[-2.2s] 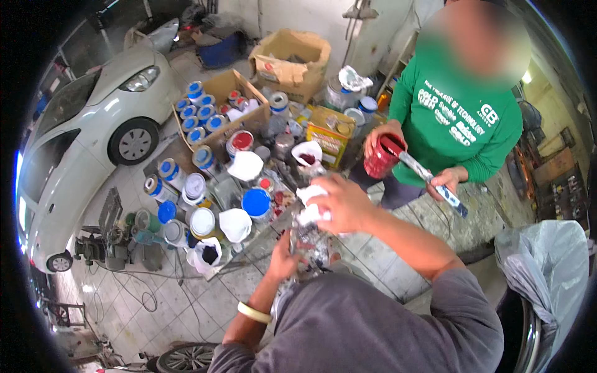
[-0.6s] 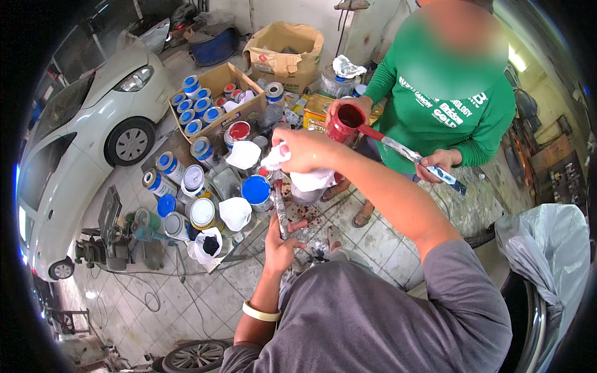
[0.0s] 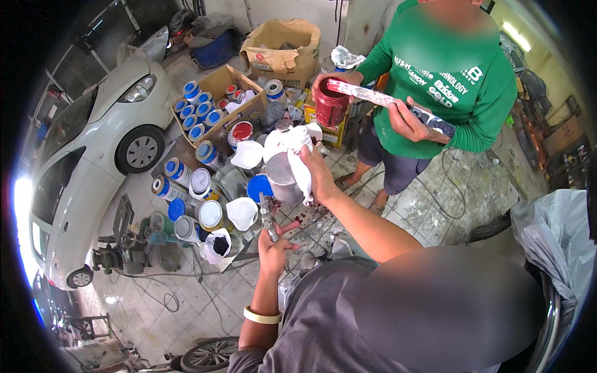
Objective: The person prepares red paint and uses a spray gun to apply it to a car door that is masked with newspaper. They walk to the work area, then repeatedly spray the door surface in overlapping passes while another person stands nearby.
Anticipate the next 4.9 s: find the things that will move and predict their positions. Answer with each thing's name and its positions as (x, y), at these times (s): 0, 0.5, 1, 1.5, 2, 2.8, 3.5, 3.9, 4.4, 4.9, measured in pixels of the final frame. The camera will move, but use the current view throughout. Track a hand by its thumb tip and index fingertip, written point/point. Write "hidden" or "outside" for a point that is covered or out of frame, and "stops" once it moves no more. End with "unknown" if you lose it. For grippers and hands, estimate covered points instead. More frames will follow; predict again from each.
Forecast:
metal spray gun with paint cup: (277, 191) (270, 214) (256, 237) (241, 266) (207, 328) (220, 372) (218, 365) (213, 356) (184, 350) (145, 327)
white paint-stained rag: (294, 154) (303, 190) (308, 191) (264, 231) (290, 249) (298, 254) (303, 253) (306, 256) (257, 251) (225, 214)
left hand: (287, 243)/(279, 232) (295, 260)/(286, 248) (297, 276)/(283, 265) (292, 295)/(269, 282) (251, 342)/(224, 329) (252, 367)/(233, 363) (247, 362)/(237, 363) (243, 359)/(226, 354) (217, 360)/(198, 351) (175, 346)/(158, 334)
right hand: (303, 147)/(292, 137) (301, 174)/(303, 173) (317, 162)/(294, 174) (264, 234)/(253, 214) (292, 225)/(277, 237) (305, 255)/(294, 249) (305, 256)/(302, 247) (309, 260)/(306, 253) (258, 248)/(252, 236) (227, 201)/(225, 193)

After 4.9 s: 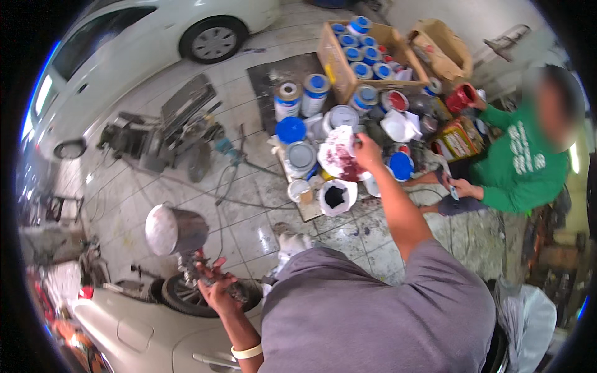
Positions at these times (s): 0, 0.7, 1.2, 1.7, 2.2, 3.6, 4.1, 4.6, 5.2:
metal spray gun with paint cup: (183, 244) (136, 216) (86, 223) (62, 227) (56, 210) (38, 176) (31, 178) hidden hidden
white paint-stained rag: (342, 155) (332, 147) hidden hidden hidden hidden hidden hidden hidden
left hand: (225, 282)/(199, 259) (159, 257)/(147, 229) (107, 250)/(99, 244) (74, 240)/(70, 239) (62, 216)/(65, 216) (64, 213)/(67, 213) (40, 176)/(41, 175) (34, 192)/(34, 192) (39, 219)/(41, 219)
right hand: (354, 144)/(354, 136) (345, 115)/(347, 105) unknown

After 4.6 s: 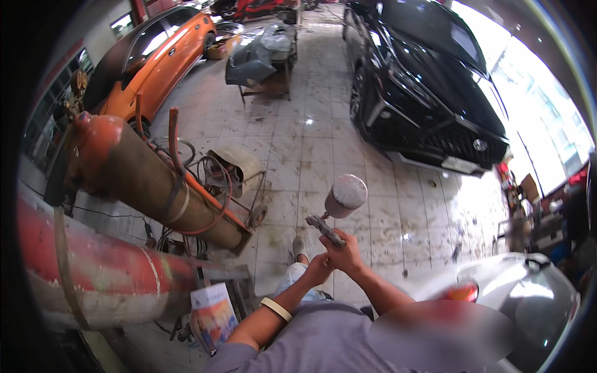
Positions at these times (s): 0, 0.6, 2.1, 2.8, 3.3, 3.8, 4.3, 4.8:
metal spray gun with paint cup: (336, 212) (341, 101) (324, 15) (329, 11) (325, 3) outside stops
left hand: (338, 264)/(340, 259) (298, 155)/(299, 152) (278, 74)/(275, 77) (305, 18)/(305, 20) (293, 34)/(292, 36) (310, 9)/(310, 10) (300, 20)/(298, 22) (321, 4)/(321, 5)
right hand: (321, 239)/(330, 241) (335, 113)/(342, 114) (323, 17)/(326, 18) (326, 12)/(328, 13) (324, 4)/(325, 4) outside stops

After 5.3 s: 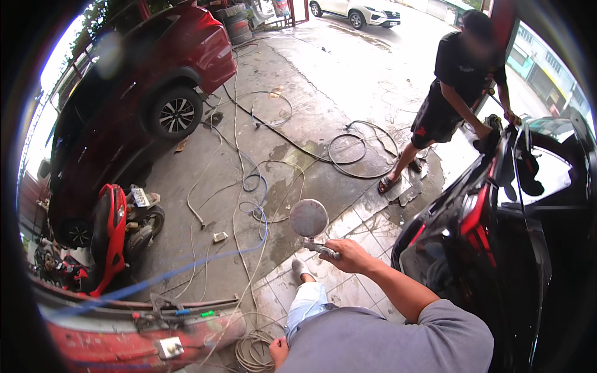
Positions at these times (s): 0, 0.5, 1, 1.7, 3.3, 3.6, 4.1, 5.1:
metal spray gun with paint cup: (311, 233) (310, 137) (298, 90) (286, 93) (278, 31) (280, 25) (280, 6) (262, 5)
blue and black air hose with coupler: (266, 124) (266, 124) (266, 124) (259, 122) (270, 47) (264, 29) (271, 16) (264, 13)
left hand: (285, 339)/(285, 342) (253, 160)/(253, 162) (235, 187)/(236, 188) (256, 125)/(254, 125) (262, 44)/(263, 44) (254, 27)/(257, 27) (270, 12)/(274, 14) (259, 12)/(262, 12)
right hand: (322, 260)/(331, 256) (307, 153)/(311, 151) (295, 98)/(299, 97) (280, 98)/(280, 97) (273, 33)/(275, 34) (274, 28)/(276, 28) (276, 10)/(278, 9) (258, 9)/(260, 8)

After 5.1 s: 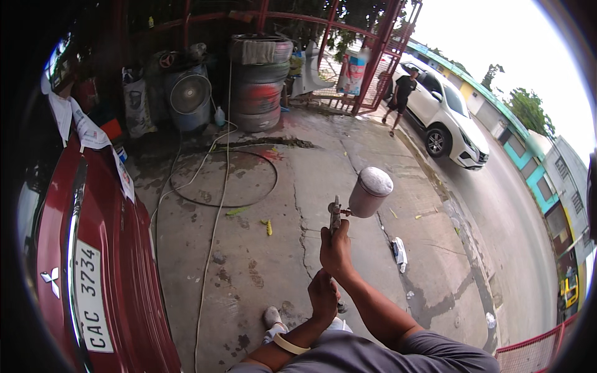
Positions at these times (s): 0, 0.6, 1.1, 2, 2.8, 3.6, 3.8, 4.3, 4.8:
metal spray gun with paint cup: (354, 207) (281, 132) (239, 113) (158, 116) (114, 119) (76, 143) (71, 150) (59, 162) (50, 180)
blue and black air hose with coupler: (340, 304) (291, 190) (257, 155) hidden hidden hidden hidden hidden hidden
left hand: (321, 267)/(333, 277) (279, 168)/(283, 168) (244, 143)/(248, 143) (153, 120)/(152, 122) (113, 124)/(112, 127) (75, 146)/(75, 148) (71, 153)/(72, 155) (58, 166)/(59, 168) (50, 184)/(50, 186)
right hand: (324, 229)/(336, 226) (272, 152)/(275, 148) (234, 126)/(236, 124) (161, 120)/(161, 119) (117, 120)/(112, 117) (80, 139)/(77, 140) (75, 145)/(74, 146) (61, 159)/(59, 161) (51, 174)/(49, 177)

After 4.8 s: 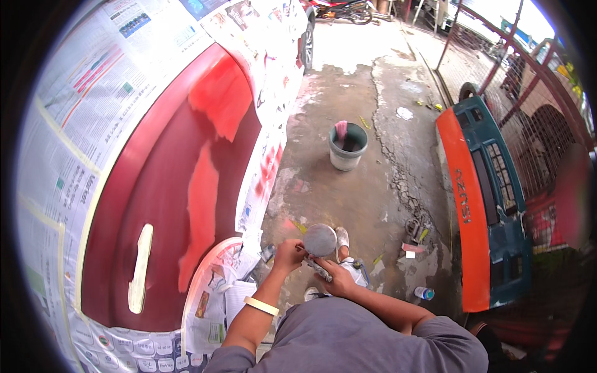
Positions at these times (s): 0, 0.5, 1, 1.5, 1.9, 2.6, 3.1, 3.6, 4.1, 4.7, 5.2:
metal spray gun with paint cup: (317, 251) (303, 181) (309, 189) (287, 166) (285, 171) (300, 176) (297, 194) (276, 238) (275, 225) (283, 160) (267, 203)
blue and black air hose with coupler: hidden hidden (346, 191) (321, 182) (318, 186) (301, 220) (263, 319) (254, 356) (257, 352) (281, 321) (280, 309)
left hand: (308, 252)/(304, 250) (307, 188)/(301, 182) (306, 190)/(300, 188) (312, 267)/(310, 269) (328, 266)/(327, 267) (322, 271)/(317, 273) (315, 265)/(314, 262) (315, 283)/(315, 276) (312, 282)/(313, 278) (317, 342)/(315, 343) (316, 316)/(311, 315)
right hand: (316, 277)/(315, 257) (316, 207)/(304, 194) (311, 199)/(310, 191) (284, 179)/(285, 172) (281, 184)/(282, 177) (301, 190)/(299, 184) (296, 220)/(293, 210) (276, 270)/(274, 252) (277, 256)/(273, 242) (273, 186)/(274, 168) (275, 230)/(267, 219)

